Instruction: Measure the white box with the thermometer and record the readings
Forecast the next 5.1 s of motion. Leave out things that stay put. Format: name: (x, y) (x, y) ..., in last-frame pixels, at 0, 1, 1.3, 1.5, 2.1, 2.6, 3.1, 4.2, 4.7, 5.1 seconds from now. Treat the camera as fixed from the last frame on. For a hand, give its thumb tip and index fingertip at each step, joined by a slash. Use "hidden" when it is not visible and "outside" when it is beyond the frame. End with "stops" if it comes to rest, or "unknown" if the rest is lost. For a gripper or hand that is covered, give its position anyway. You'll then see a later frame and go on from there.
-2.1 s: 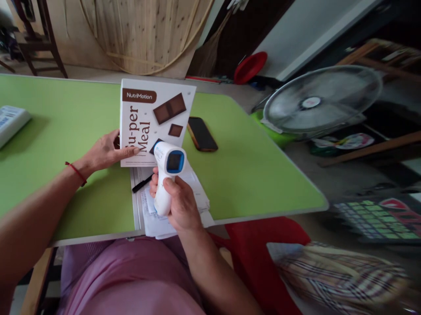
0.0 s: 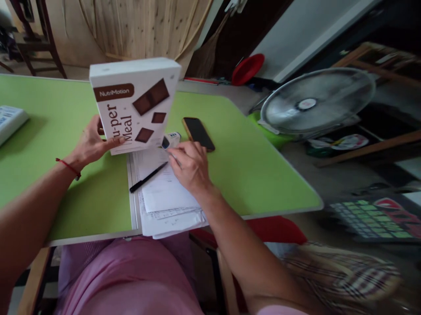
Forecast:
black pen: (149, 177) (210, 172) (177, 153) (178, 165) (176, 165) (175, 165) (176, 165) (177, 164) stops
left hand: (126, 142)/(117, 123) (152, 194)/(143, 174) (153, 199)/(144, 175) (153, 200)/(143, 176) (154, 200)/(142, 178) stops
right hand: (170, 155)/(167, 152) (174, 161)/(174, 162) (153, 162)/(153, 159) (152, 165)/(155, 167) (151, 164)/(154, 169) (151, 165)/(154, 170) (152, 164)/(154, 169) (153, 164)/(156, 168) stops

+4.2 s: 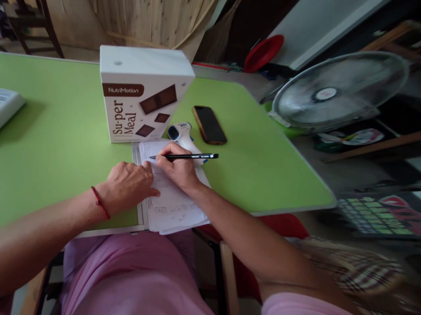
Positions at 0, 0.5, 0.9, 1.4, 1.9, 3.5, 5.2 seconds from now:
white NutriMotion box: (143, 101) (143, 101) (143, 101) (143, 101) (143, 101) (140, 102) (149, 110)
white and blue infrared thermometer: (185, 141) (185, 141) (185, 141) (185, 141) (185, 141) (185, 141) (219, 127)
black pen: (184, 157) (189, 155) (186, 155) (186, 156) (185, 157) (171, 161) (170, 172)
left hand: (157, 191)/(142, 171) (157, 192)/(143, 170) (156, 191)/(143, 169) (156, 191)/(142, 170) (157, 191)/(143, 170) (134, 132)/(118, 100) (137, 145)/(140, 127)
right hand: (159, 156)/(162, 161) (162, 154)/(165, 159) (161, 156)/(164, 160) (160, 155)/(163, 159) (159, 155)/(163, 160) (163, 177)/(165, 167) (197, 140)/(188, 132)

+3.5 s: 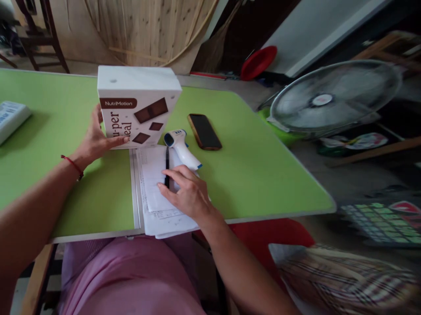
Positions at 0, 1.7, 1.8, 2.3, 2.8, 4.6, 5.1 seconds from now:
white NutriMotion box: (137, 112) (145, 119) (144, 120) (145, 120) (145, 120) hidden (136, 112)
white and blue infrared thermometer: (182, 149) (209, 135) (178, 161) (159, 172) (159, 174) (180, 145) (179, 147)
black pen: (167, 166) (166, 177) (166, 177) (166, 177) (166, 177) (166, 177) (171, 175)
left hand: (132, 140)/(118, 110) (134, 151)/(138, 135) stops
right hand: (161, 182)/(163, 172) (190, 147)/(182, 139) (174, 164)/(166, 160) (154, 173)/(149, 169) (155, 173)/(150, 170) (176, 153)/(177, 144) (168, 165)/(161, 154)

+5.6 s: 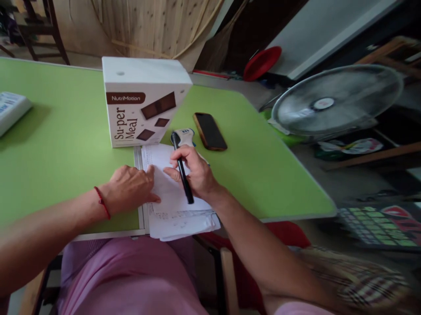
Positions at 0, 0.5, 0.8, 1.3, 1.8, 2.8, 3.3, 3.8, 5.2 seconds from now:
black pen: (183, 171) (190, 163) (192, 161) (185, 164) (184, 165) (186, 164) stops
left hand: (157, 198)/(148, 170) (158, 199)/(149, 172) (158, 200)/(148, 173) (158, 200)/(148, 171) (156, 200)/(146, 173) (156, 200)/(145, 175) stops
right hand: (166, 168)/(165, 158) (160, 160)/(161, 158) (162, 161)/(165, 164) (158, 164)/(159, 167) (158, 164)/(160, 168) (159, 163)/(161, 167) (160, 162)/(162, 166) stops

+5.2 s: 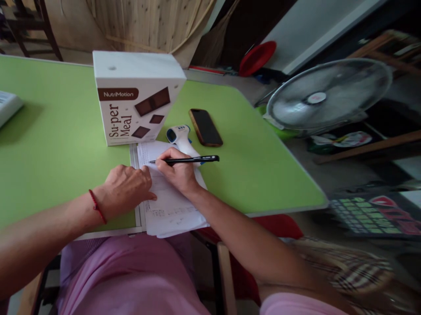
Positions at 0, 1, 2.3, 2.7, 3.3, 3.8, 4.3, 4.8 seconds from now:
white NutriMotion box: (137, 104) (137, 104) (145, 112) (147, 116) stops
white and blue infrared thermometer: (184, 143) (184, 143) (184, 143) (184, 143) (176, 155) (162, 177) stops
black pen: (184, 160) (184, 169) (169, 174) stops
left hand: (153, 196)/(140, 176) (152, 196)/(140, 177) (135, 132)/(132, 125) (135, 140)/(136, 120) (137, 149)/(142, 126) stops
right hand: (158, 159)/(161, 164) (170, 152)/(162, 149) (176, 151)/(174, 149) (175, 148)/(182, 144) unknown

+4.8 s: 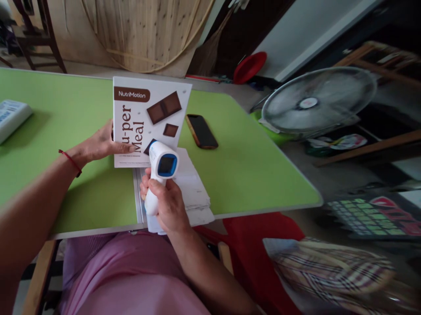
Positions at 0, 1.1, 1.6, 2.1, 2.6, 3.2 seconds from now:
white NutriMotion box: (149, 122) (150, 124) (136, 112) stops
white and blue infrared thermometer: (159, 174) (186, 138) (180, 142) stops
black pen: (168, 174) (168, 174) (168, 174) (169, 166) (182, 152) (185, 159)
left hand: (139, 152)/(143, 132) (139, 153)/(143, 129) (129, 138)/(124, 112) (126, 130)/(110, 98) (164, 196)/(147, 173) (159, 207)/(148, 173)
right hand: (146, 181)/(145, 177) (179, 143)/(182, 139) (174, 149)/(178, 140) (166, 162)/(160, 150) (170, 160)/(176, 147) (155, 163)/(160, 163)

